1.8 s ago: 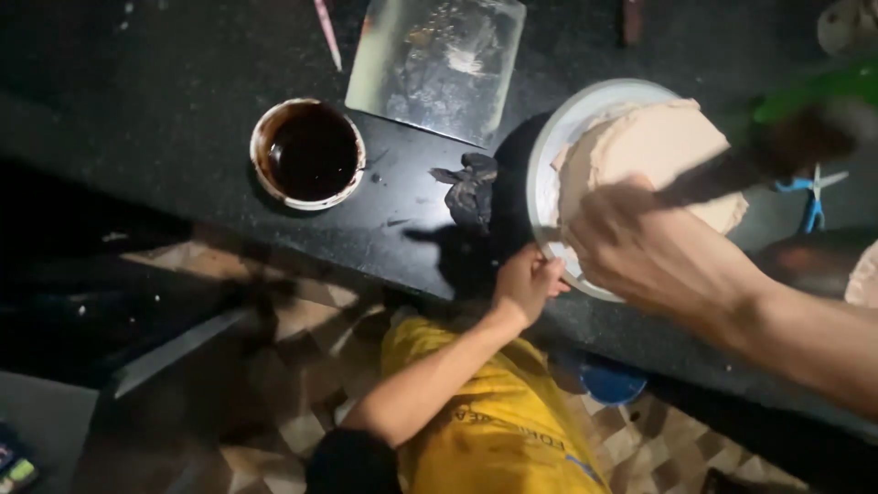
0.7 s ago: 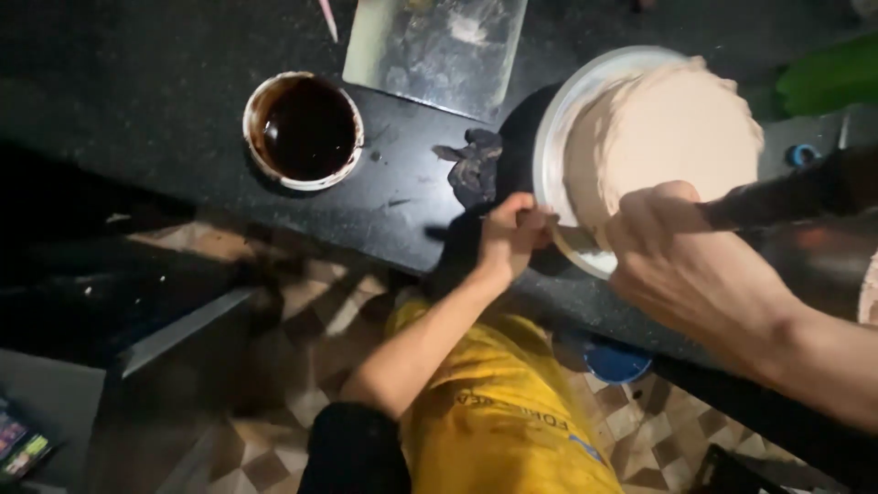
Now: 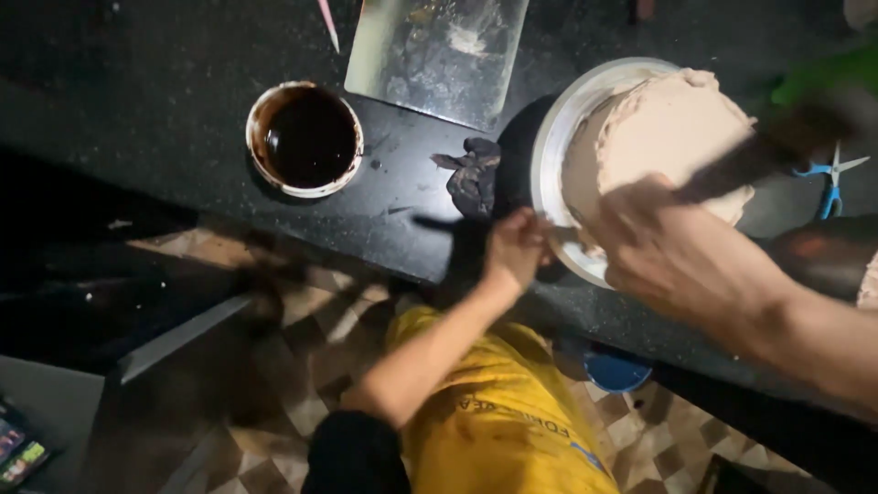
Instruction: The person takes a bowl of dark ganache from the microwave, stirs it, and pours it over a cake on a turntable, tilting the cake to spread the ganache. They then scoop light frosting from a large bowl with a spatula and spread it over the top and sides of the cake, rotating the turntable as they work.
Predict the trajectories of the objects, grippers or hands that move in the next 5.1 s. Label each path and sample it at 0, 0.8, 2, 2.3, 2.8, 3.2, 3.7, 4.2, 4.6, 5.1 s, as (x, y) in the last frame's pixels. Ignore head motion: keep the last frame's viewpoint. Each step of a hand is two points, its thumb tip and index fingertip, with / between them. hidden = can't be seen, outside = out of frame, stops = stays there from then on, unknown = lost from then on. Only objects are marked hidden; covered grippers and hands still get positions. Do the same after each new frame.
frosted cake on round turntable: (645, 170) (648, 167) (656, 168) (648, 167) (642, 168) (627, 169) (623, 171) (616, 175) (644, 176) (621, 175)
long metal spatula with dark handle: (672, 196) (667, 202) (671, 221) (669, 223) (700, 238) (855, 361) (776, 436) (707, 321) (680, 337) (644, 370)
left hand: (549, 225)/(548, 227) (557, 235)/(558, 233) (521, 204)/(526, 194) (525, 200)/(525, 194) (538, 232)/(541, 227) (528, 210)/(531, 209) (550, 252)/(551, 247) (550, 98)/(553, 114) (560, 230)/(583, 251) (523, 165)/(534, 172)
right hand: (656, 238)/(662, 212) (643, 235)/(657, 217) (652, 267)/(663, 236) (654, 271)/(660, 238) (673, 285)/(688, 258) (851, 387)/(852, 366) (775, 443)/(777, 428) (713, 335)/(715, 318) (684, 349)/(686, 331) (672, 387)/(665, 372)

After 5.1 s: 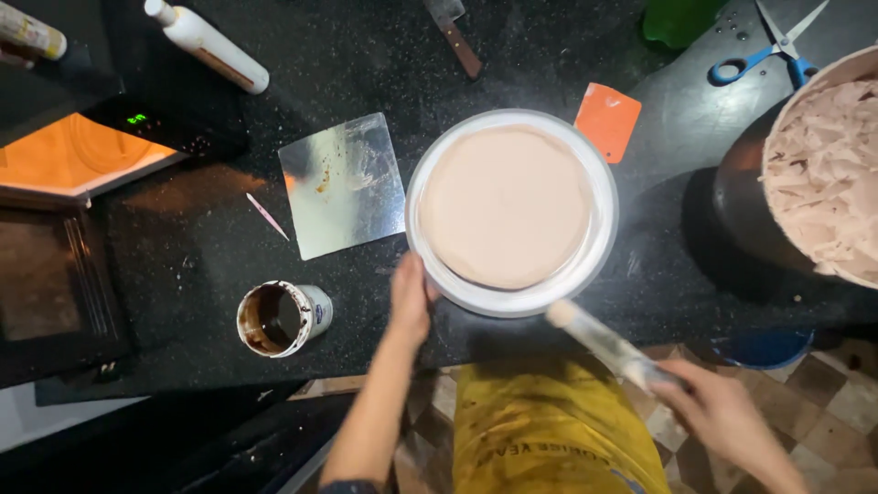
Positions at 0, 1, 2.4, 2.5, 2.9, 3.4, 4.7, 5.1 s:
frosted cake on round turntable: (510, 210) (506, 209) (535, 208) (533, 211) (518, 214) (532, 198) (532, 185) (537, 179)
long metal spatula with dark handle: (639, 370) (720, 377) (662, 339) (711, 374) (695, 336) (510, 228) (451, 288) (448, 286)
left hand: (419, 253)/(437, 250) (432, 261)/(438, 259) (415, 222)/(424, 214) (413, 187)/(421, 183) (411, 199)/(428, 198) (468, 291)/(478, 286) (470, 293)/(471, 281) (440, 280)/(442, 269)
right hand: (671, 380)/(669, 363) (747, 373)/(737, 357) (672, 349)/(675, 356) (722, 381)/(723, 386) (700, 358)/(683, 338) (548, 239)/(516, 213) (471, 333)/(460, 307) (462, 341)/(462, 317)

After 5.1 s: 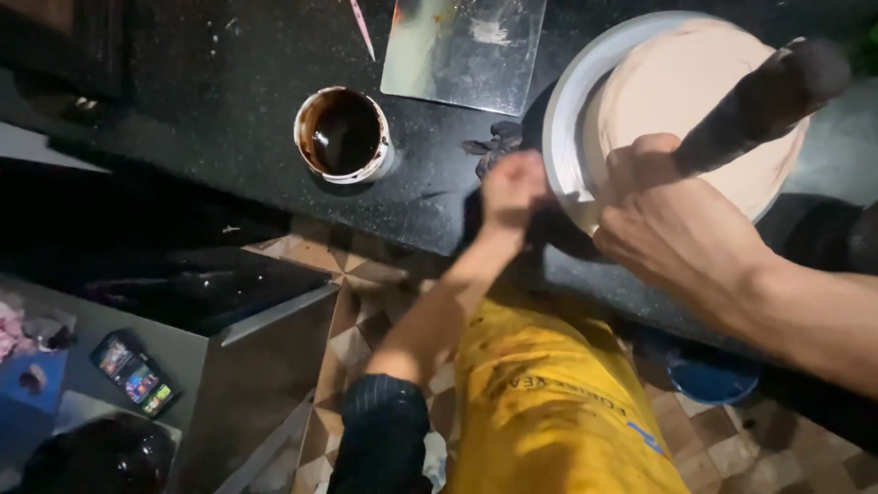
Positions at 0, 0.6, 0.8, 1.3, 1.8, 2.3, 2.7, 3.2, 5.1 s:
frosted cake on round turntable: (682, 126) (667, 134) (671, 134) (665, 123) (658, 132) (606, 153) (657, 148) (666, 144) hidden
long metal spatula with dark handle: (675, 162) (672, 172) (681, 169) (685, 163) (745, 187) (864, 384) (783, 302) (790, 235) outside
left hand: (547, 182)/(547, 173) (569, 212)/(567, 198) (535, 183)/(551, 180) (571, 208)/(570, 200) (502, 116)/(516, 118) (576, 50)/(576, 70) (718, 359)/(766, 340) (773, 320)/(821, 283) unknown
right hand: (649, 233)/(667, 205) (650, 227)/(665, 195) (654, 224)/(661, 191) (663, 224)/(686, 199) (707, 254)/(723, 240) (788, 446)/(790, 425) (783, 322)/(795, 301) (792, 254)/(807, 235) outside

